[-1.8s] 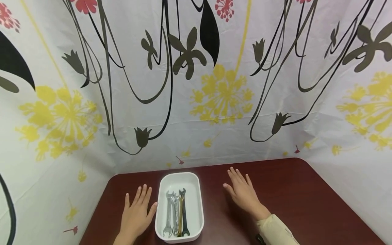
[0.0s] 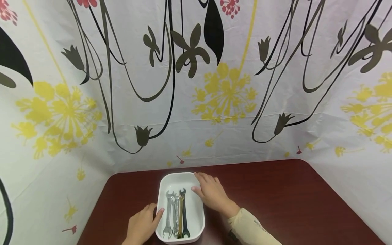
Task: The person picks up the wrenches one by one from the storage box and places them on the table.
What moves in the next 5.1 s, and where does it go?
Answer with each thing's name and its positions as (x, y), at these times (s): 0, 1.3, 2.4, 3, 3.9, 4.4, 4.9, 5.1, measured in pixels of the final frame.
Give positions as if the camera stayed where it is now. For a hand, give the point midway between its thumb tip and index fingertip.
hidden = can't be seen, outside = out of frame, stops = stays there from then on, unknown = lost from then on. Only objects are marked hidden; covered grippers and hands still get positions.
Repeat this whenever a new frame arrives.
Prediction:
left hand: (164, 210) (161, 215) stops
right hand: (197, 180) (185, 204) (184, 213) stops

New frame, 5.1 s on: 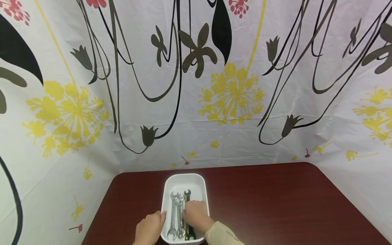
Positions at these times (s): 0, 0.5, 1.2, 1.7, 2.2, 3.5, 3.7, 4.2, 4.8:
gold combination wrench: (186, 220) (185, 216) (185, 210) (186, 205) (189, 200) (211, 195) (213, 197) (214, 201) (214, 206)
right hand: (191, 214) (189, 209) (189, 203) (191, 198) (194, 193) (215, 190) (216, 192) (219, 195) (218, 200)

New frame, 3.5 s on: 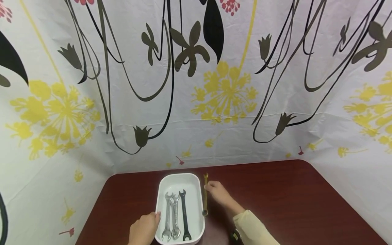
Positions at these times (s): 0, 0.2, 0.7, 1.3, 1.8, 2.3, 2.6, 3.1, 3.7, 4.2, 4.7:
gold combination wrench: (206, 195) (207, 197) (209, 201) (209, 206) (209, 209) (208, 211) stops
right hand: (210, 189) (210, 192) (213, 195) (212, 200) (212, 202) (211, 204) (211, 206) (211, 205) stops

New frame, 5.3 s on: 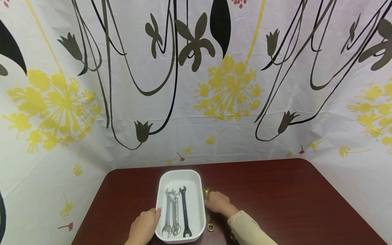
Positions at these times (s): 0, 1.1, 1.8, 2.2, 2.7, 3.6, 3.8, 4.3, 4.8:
gold combination wrench: (209, 210) (199, 205) stops
right hand: (211, 204) (213, 195) (202, 189) (196, 189) (189, 194) (182, 206) (181, 209) (180, 215) (181, 215)

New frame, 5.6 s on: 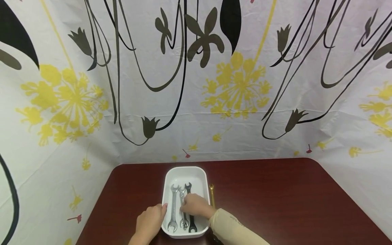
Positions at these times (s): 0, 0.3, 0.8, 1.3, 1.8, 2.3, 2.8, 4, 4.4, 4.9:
small silver combination wrench: (183, 209) (183, 208) (182, 205) (180, 200) (179, 195) (188, 188) (203, 183) (219, 199) (219, 202) (219, 204)
right hand: (188, 210) (188, 209) (185, 204) (184, 200) (183, 195) (192, 188) (207, 183) (224, 199) (225, 203) (225, 204)

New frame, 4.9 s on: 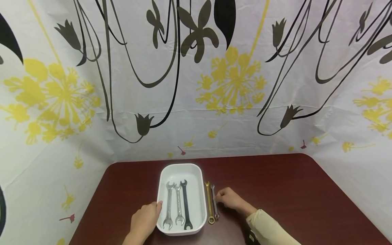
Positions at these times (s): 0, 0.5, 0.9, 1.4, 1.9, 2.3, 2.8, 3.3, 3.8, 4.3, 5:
right hand: (220, 201) (221, 201) (221, 202) (221, 202) (221, 202) (221, 202) (221, 201) (215, 189) (201, 186) (190, 191) (188, 198)

